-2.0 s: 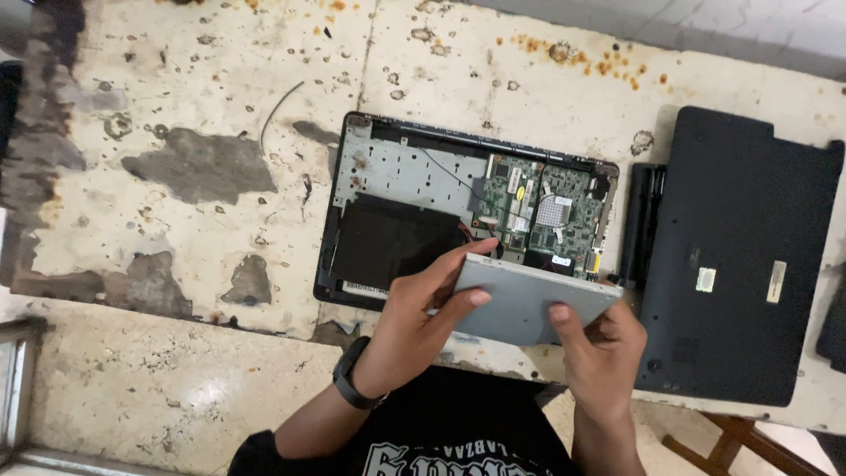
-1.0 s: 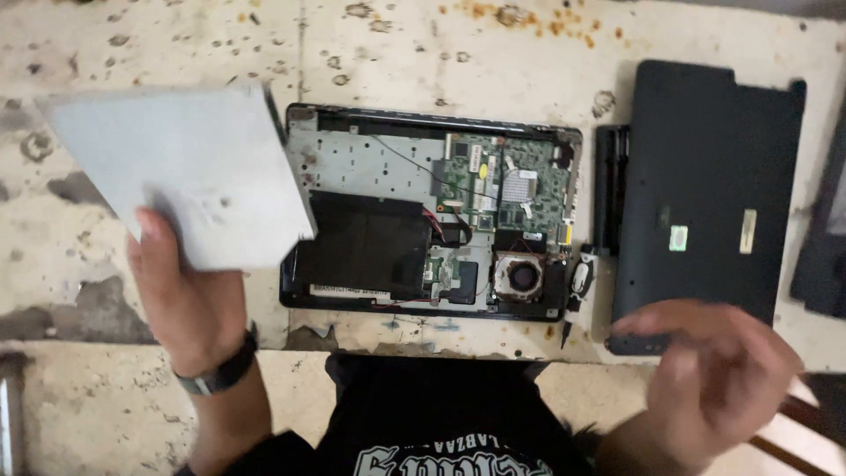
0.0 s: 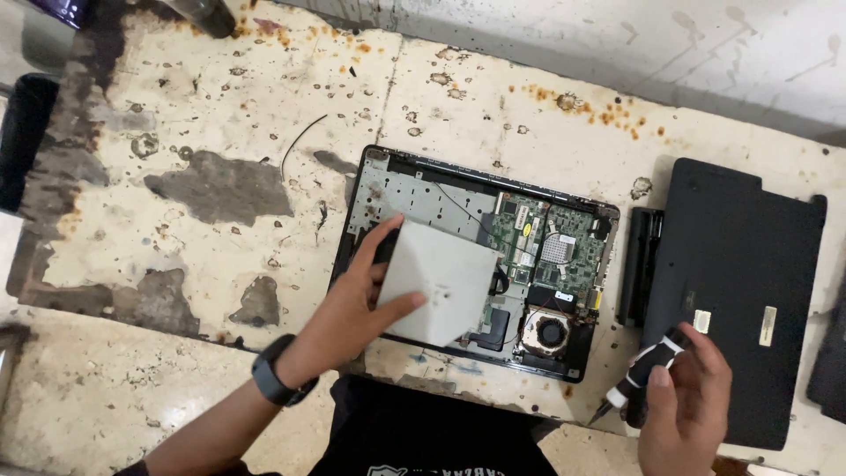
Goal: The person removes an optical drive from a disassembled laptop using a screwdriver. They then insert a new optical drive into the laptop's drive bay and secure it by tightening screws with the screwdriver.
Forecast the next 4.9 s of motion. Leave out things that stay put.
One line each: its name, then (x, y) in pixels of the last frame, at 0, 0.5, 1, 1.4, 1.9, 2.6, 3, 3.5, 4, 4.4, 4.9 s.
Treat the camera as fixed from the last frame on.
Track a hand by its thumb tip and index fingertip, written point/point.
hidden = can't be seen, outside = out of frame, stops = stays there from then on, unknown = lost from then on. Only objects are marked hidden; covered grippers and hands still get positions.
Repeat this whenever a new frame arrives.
silver optical drive: (436, 282) (441, 277) (393, 279) (311, 242) (275, 237) (197, 247) (199, 139) (191, 152) (174, 172) (191, 186) (210, 190)
black and white screwdriver: (644, 370) (610, 352) (636, 351) (666, 358) (693, 373) (631, 426) (602, 407) (594, 393) (588, 395) (589, 388) (590, 388)
left hand: (419, 294)/(391, 213) (421, 288)/(394, 217) (349, 279)/(339, 227) (273, 253)/(247, 205) (237, 249)/(201, 207) (185, 217)/(195, 163) (191, 143)/(256, 91) (215, 112)/(272, 111) (188, 125)/(260, 122) (252, 147)/(252, 170) (259, 142)/(255, 172)
right hand: (659, 366)/(683, 328) (635, 350)/(659, 313) (645, 354)/(683, 319) (674, 364)/(724, 332) (700, 376)/(753, 351) (630, 433)/(670, 424) (602, 411)/(618, 389) (594, 398)/(616, 375) (594, 398)/(617, 374) (596, 393)/(608, 376) (595, 390)/(606, 373)

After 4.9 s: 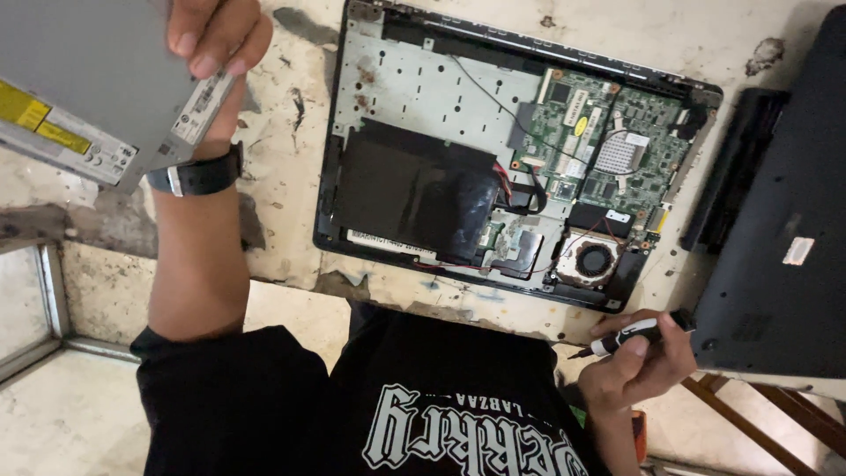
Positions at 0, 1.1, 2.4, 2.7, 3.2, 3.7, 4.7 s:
silver optical drive: (99, 79) (417, 132) outside outside outside (361, 27) (389, 70)
black and white screwdriver: (634, 333) (679, 282) (667, 265) (667, 265) (687, 265) outside outside
left hand: outside/(167, 46) (348, 34)/(360, 41) outside outside outside outside (364, 20)/outside
right hand: (640, 336)/(659, 318) (653, 290)/(714, 241) (558, 389)/(598, 400) (698, 271)/(711, 262) (677, 274)/(713, 275) outside outside

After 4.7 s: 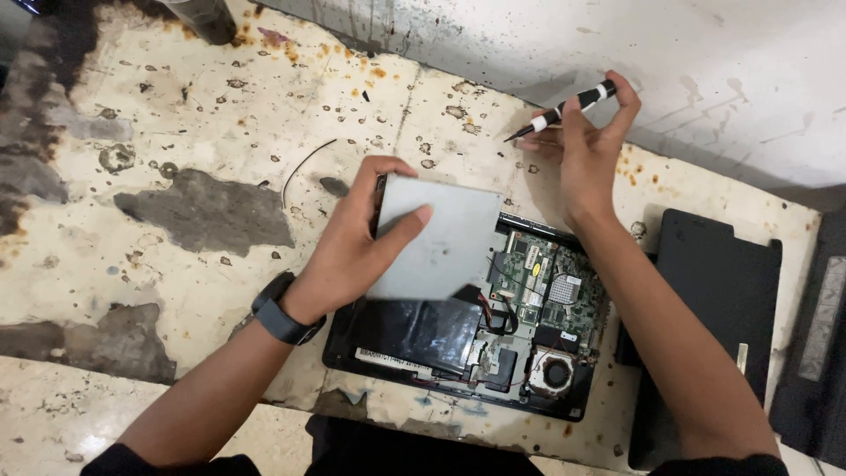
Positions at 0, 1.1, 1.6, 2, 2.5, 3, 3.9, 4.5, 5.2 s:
silver optical drive: (434, 241) (499, 336) (485, 323) (483, 324) (479, 325) (478, 325) (475, 327) (474, 327) (487, 336)
black and white screwdriver: (566, 110) (592, 355) (599, 385) (588, 375) (587, 364) (586, 367) (566, 378) (580, 372) (637, 360)
left hand: (424, 213)/(410, 183) (496, 337)/(508, 329) (486, 334)/(494, 336) (485, 333)/(493, 336) (483, 331)/(490, 334) (486, 333)/(491, 333) (482, 329)/(488, 335) (486, 338)/(496, 333) (494, 314)/(502, 290)
right hand: (571, 102)/(605, 77) (593, 369)/(598, 389) (613, 404)/(579, 355) (611, 391)/(577, 401) (577, 369)/(651, 389) (574, 374)/(649, 391) (531, 364)/(618, 412) (543, 361)/(638, 407) (605, 346)/(706, 399)

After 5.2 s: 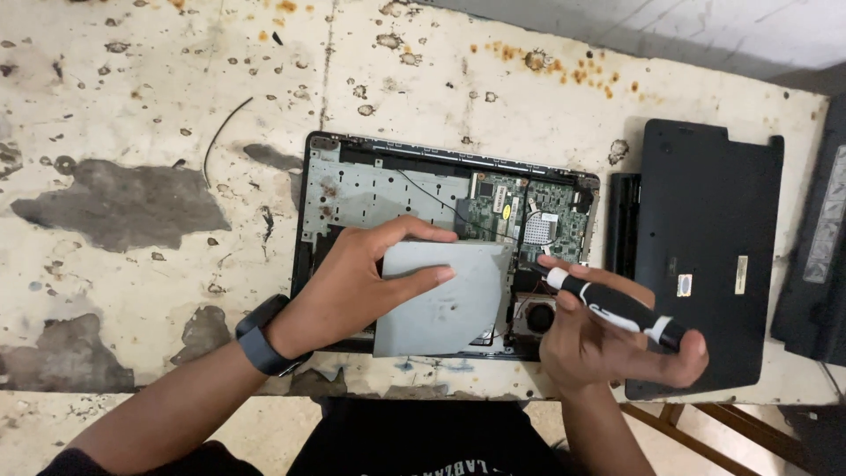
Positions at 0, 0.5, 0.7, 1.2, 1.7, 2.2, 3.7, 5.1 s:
silver optical drive: (442, 299) (438, 299) (439, 298) (439, 305) (435, 308) (433, 309) (407, 241) (434, 309)
black and white screwdriver: (605, 304) (590, 290) (580, 286) (569, 297) (559, 304) (565, 308) (617, 282) (585, 293)
left hand: (446, 274)/(453, 245) (444, 274)/(452, 246) (444, 273)/(451, 245) (446, 279)/(449, 252) (443, 282)/(447, 252) (440, 283)/(445, 252) (389, 208)/(377, 170) (447, 273)/(438, 263)
right hand: (574, 291)/(681, 343) (559, 279)/(656, 321) (566, 288)/(651, 316) (565, 301)/(630, 333) (566, 320)/(625, 356) (566, 303)/(624, 361) (612, 290)/(600, 266) (582, 299)/(661, 305)

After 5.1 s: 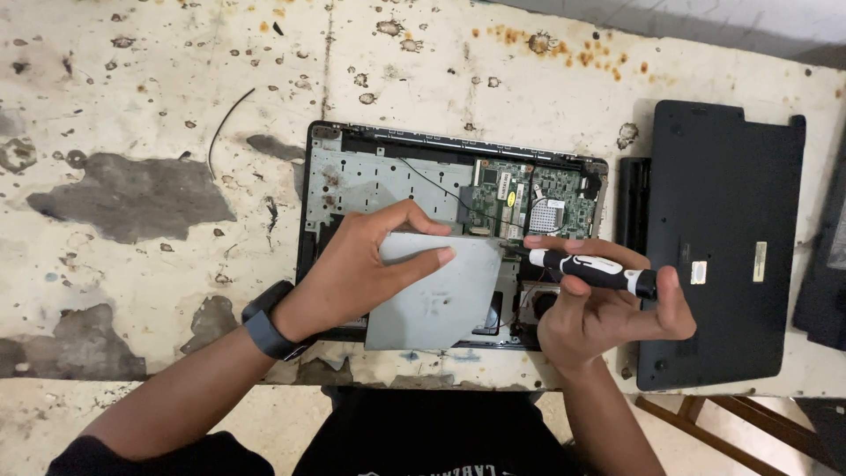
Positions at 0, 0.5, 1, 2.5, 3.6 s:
black and white screwdriver: (586, 270) (591, 268) (556, 273) (542, 248) (548, 249)
right hand: (583, 276)/(663, 279) (587, 273)/(659, 276) (567, 276)/(612, 278) (540, 261)/(597, 249) (538, 255)/(601, 250)

